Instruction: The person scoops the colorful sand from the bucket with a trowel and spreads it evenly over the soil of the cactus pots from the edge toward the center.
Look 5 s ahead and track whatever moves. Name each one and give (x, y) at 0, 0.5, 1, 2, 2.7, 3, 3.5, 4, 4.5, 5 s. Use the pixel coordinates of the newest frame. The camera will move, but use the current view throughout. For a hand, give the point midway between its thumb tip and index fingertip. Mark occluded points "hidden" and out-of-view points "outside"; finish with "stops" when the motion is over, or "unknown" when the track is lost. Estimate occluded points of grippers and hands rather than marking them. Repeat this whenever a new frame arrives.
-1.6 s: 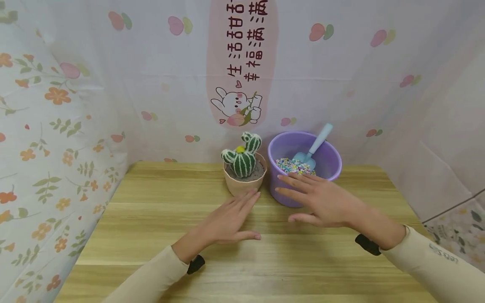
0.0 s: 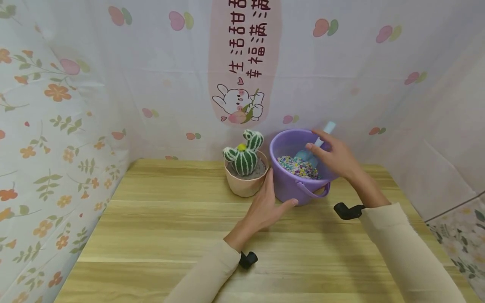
right hand: (313, 138) (331, 125) (337, 124) (330, 122) (323, 129) stops

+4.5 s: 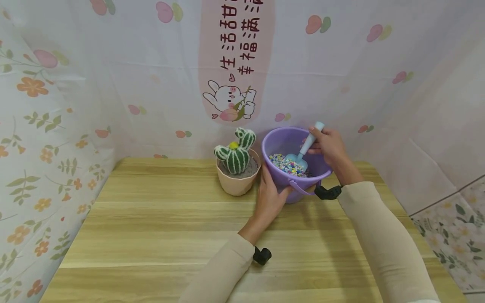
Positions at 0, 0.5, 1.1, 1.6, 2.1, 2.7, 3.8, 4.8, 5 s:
light blue trowel: (305, 148) (303, 147) (304, 144) (306, 141) (309, 141) (312, 141) (313, 153) (306, 171) (302, 175)
right hand: (313, 129) (315, 129) (319, 127) (326, 123) (333, 124) (339, 123) (346, 138) (338, 158) (334, 163)

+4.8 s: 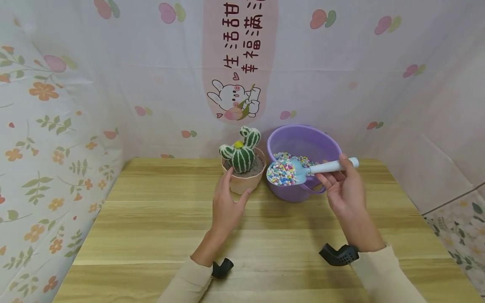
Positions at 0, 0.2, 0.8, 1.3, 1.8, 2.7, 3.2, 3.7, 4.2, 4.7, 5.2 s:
light blue trowel: (312, 169) (308, 173) (299, 182) (297, 189) (295, 192) (293, 194) (293, 192) (293, 190) (294, 189) stops
cactus in a peach pot: (242, 164) (242, 164) (242, 164) (242, 164) (243, 164) (244, 173) (246, 180) stops
left hand: (243, 179) (240, 177) (237, 173) (237, 172) (240, 170) (239, 180) (240, 187) (241, 190) stops
right hand: (345, 156) (341, 161) (331, 168) (329, 177) (326, 181) (324, 184) (321, 183) (323, 180) (323, 178) (321, 176) (321, 174)

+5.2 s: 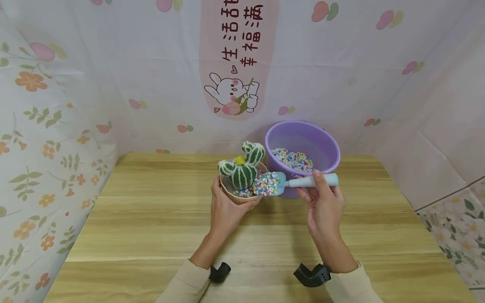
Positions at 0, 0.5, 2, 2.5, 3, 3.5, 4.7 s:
left hand: (240, 188) (240, 188) (234, 187) (230, 185) stops

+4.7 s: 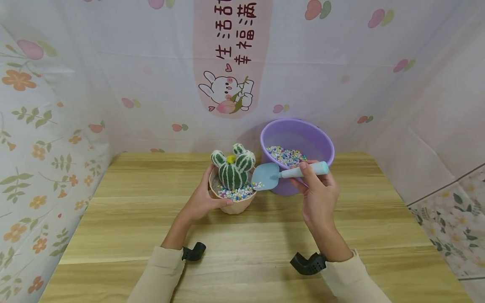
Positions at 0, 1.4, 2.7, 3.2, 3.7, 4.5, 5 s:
light blue trowel: (287, 173) (282, 172) (284, 165) (296, 147) (318, 138) (317, 136) (309, 141)
right hand: (307, 163) (295, 166) (298, 159) (317, 139) (344, 125) (335, 120) (325, 125)

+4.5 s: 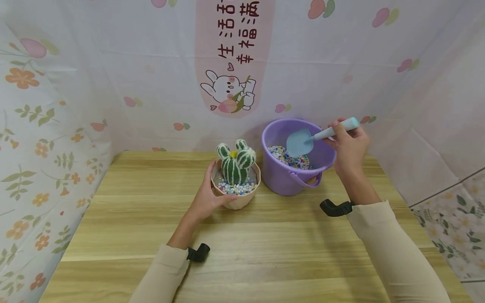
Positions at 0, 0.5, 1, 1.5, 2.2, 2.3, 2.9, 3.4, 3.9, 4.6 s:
light blue trowel: (319, 136) (311, 141) (305, 140) (302, 141) (300, 142) (300, 142) (301, 146) (302, 146) (302, 143) (302, 140)
right hand: (338, 120) (327, 125) (317, 124) (316, 126) (314, 128) (314, 128) (313, 129) (315, 127) (318, 124) (324, 123)

